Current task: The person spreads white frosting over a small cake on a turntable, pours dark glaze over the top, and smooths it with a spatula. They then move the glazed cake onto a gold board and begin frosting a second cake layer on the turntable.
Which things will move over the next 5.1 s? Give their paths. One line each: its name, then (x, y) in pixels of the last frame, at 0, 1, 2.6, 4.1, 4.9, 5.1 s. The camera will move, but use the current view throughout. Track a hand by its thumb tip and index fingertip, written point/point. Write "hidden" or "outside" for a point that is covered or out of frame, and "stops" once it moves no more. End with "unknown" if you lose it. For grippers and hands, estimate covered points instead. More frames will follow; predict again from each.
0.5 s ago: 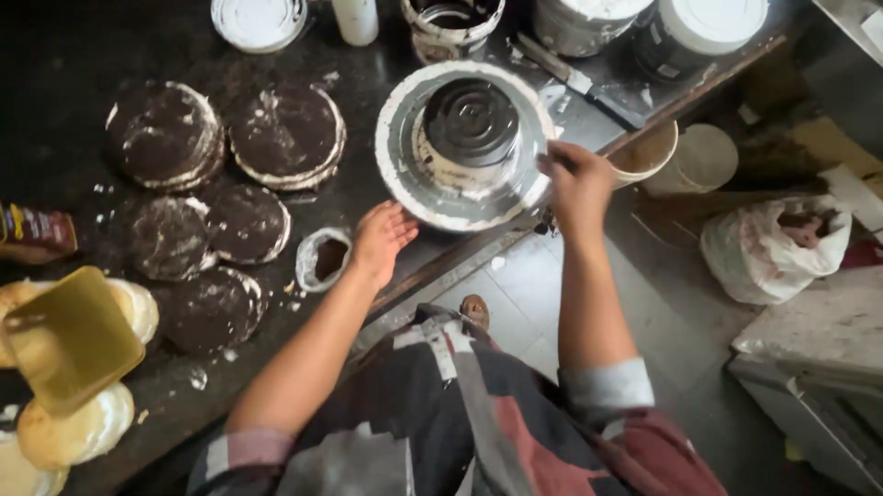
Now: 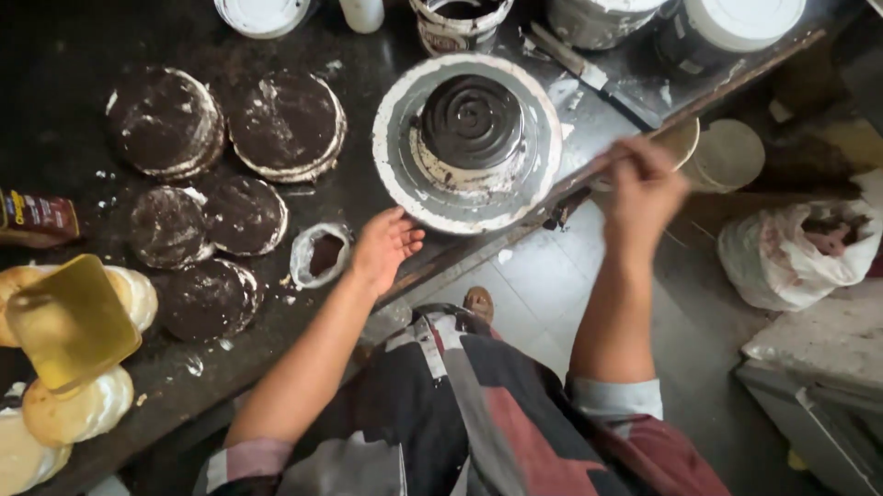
white frosted cake with swirled dark glaze: (470, 130) (470, 130) (470, 130) (470, 130) (379, 264) (377, 274)
square gold cake board: (72, 324) (72, 324) (83, 330) (332, 265) (375, 280) (377, 287)
long spatula with black handle: (595, 77) (595, 77) hidden (481, 256) (467, 304) (465, 309)
round frosting-smeared turntable: (468, 143) (446, 171) stops
small thin icing scraper: (611, 160) (580, 144) hidden hidden hidden hidden
left hand: (395, 211)/(409, 216) (375, 220)/(381, 211) (175, 344)/(157, 328) (326, 280)/(317, 255) (327, 262)/(358, 253) (329, 272)/(362, 263)
right hand: (620, 156)/(617, 146) (571, 137)/(587, 114) unknown

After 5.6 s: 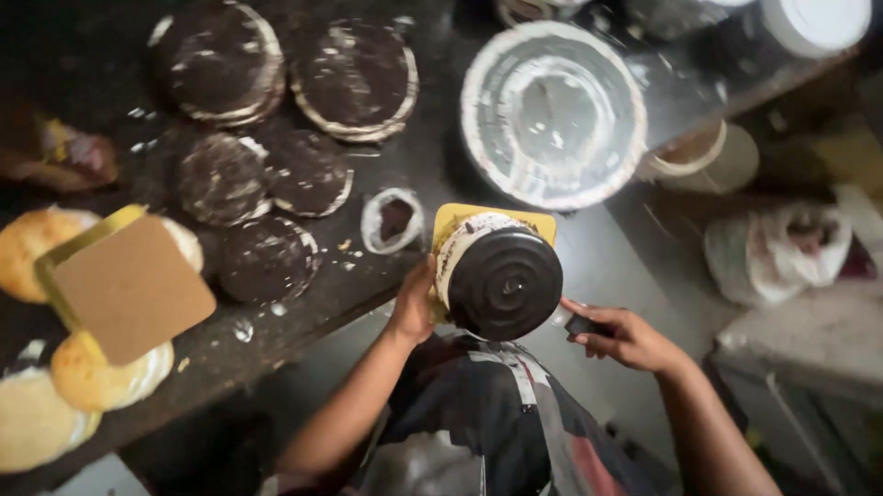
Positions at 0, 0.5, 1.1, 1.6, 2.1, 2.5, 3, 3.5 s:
white frosted cake with swirled dark glaze: (499, 277) (557, 224) (787, 393) outside outside stops
square gold cake board: (494, 262) (528, 258) (746, 379) outside outside stops
long spatula with black handle: (566, 318) (604, 329) outside outside outside outside outside outside
left hand: (428, 256)/(459, 248) (492, 224)/(515, 233) (747, 333)/(745, 353) outside outside outside outside outside
right hand: (578, 339)/(560, 300) (633, 370)/(617, 331) outside outside outside outside outside outside

